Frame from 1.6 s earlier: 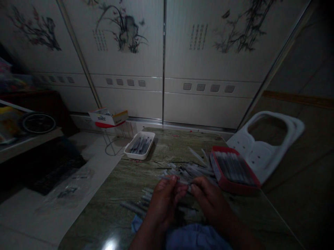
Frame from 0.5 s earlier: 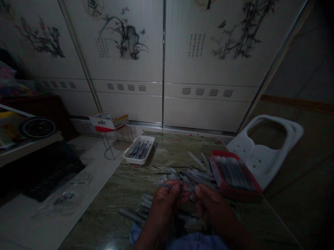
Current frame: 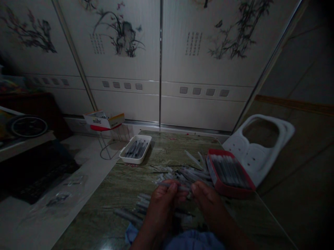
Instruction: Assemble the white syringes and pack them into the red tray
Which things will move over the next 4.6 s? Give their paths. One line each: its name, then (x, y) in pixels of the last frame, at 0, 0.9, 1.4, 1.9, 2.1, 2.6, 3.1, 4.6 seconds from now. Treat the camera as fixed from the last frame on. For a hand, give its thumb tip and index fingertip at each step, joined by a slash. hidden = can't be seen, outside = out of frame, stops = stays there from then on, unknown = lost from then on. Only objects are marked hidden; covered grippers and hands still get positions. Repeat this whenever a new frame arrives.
translucent white pen-like syringe: (175, 185) (175, 185) (171, 185) (196, 176) (203, 177) (203, 177) (198, 179) (182, 186)
left hand: (177, 184)/(178, 185) (176, 182)/(176, 184) (177, 184)/(179, 181) (176, 188)/(175, 186) (184, 208)/(189, 207) (190, 224)/(192, 220) (178, 187)/(177, 180) (168, 181)/(168, 181)
right hand: (192, 185)/(195, 199) (191, 186)/(194, 198) (191, 183)/(189, 197) (215, 176)/(212, 178) (223, 175)/(221, 183) (222, 174)/(220, 183) (222, 175)/(218, 183) (194, 191)/(192, 191)

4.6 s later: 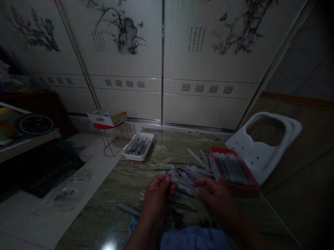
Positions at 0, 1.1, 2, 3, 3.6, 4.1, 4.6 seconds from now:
translucent white pen-like syringe: (184, 183) (183, 184) (223, 166) (224, 166) hidden hidden hidden
left hand: (170, 177)/(170, 178) (169, 176)/(169, 175) (165, 174)/(164, 173) (164, 174)/(164, 174) (163, 174)/(164, 174) (158, 173)/(159, 173) (152, 171)/(152, 172)
right hand: (196, 188)/(194, 188) (191, 190)/(186, 189) (225, 173)/(221, 164) (225, 171)/(227, 170) (225, 171)/(223, 172) (226, 171)/(224, 171) (195, 190)/(193, 192)

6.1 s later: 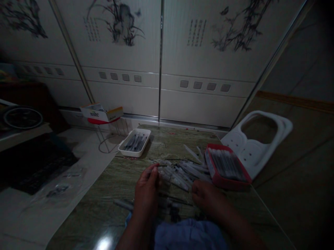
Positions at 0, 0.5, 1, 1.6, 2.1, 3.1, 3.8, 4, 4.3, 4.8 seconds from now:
translucent white barrel: (158, 171) (154, 162) (155, 164) (151, 165) (149, 169) (153, 171) (155, 171) stops
thin dark refill rod: hidden hidden hidden hidden (176, 184) (167, 177) hidden hidden hidden hidden
left hand: (158, 168)/(158, 165) (160, 170)/(154, 163) (162, 170)/(160, 167) (159, 169)/(157, 169) (157, 170)/(156, 171) (162, 173)/(160, 175) stops
right hand: (197, 195)/(196, 197) (196, 198)/(195, 199) (196, 199)/(189, 194) (191, 199)/(183, 190) (187, 198)/(187, 201) (173, 174)/(174, 177) (191, 190)/(191, 193) (205, 205)/(202, 206) (207, 219)/(202, 218) (196, 209)/(195, 210)

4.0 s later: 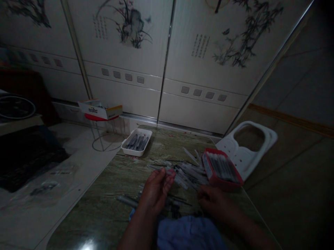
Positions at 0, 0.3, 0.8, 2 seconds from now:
translucent white barrel: (162, 169) (162, 169) (162, 169) (169, 171)
left hand: (166, 171)/(163, 173) (166, 170)/(164, 172) (166, 170)/(164, 173) (176, 171)/(173, 176)
right hand: (204, 202)/(202, 203) (206, 215)/(202, 214) (197, 205)/(196, 207) (182, 181)/(181, 184)

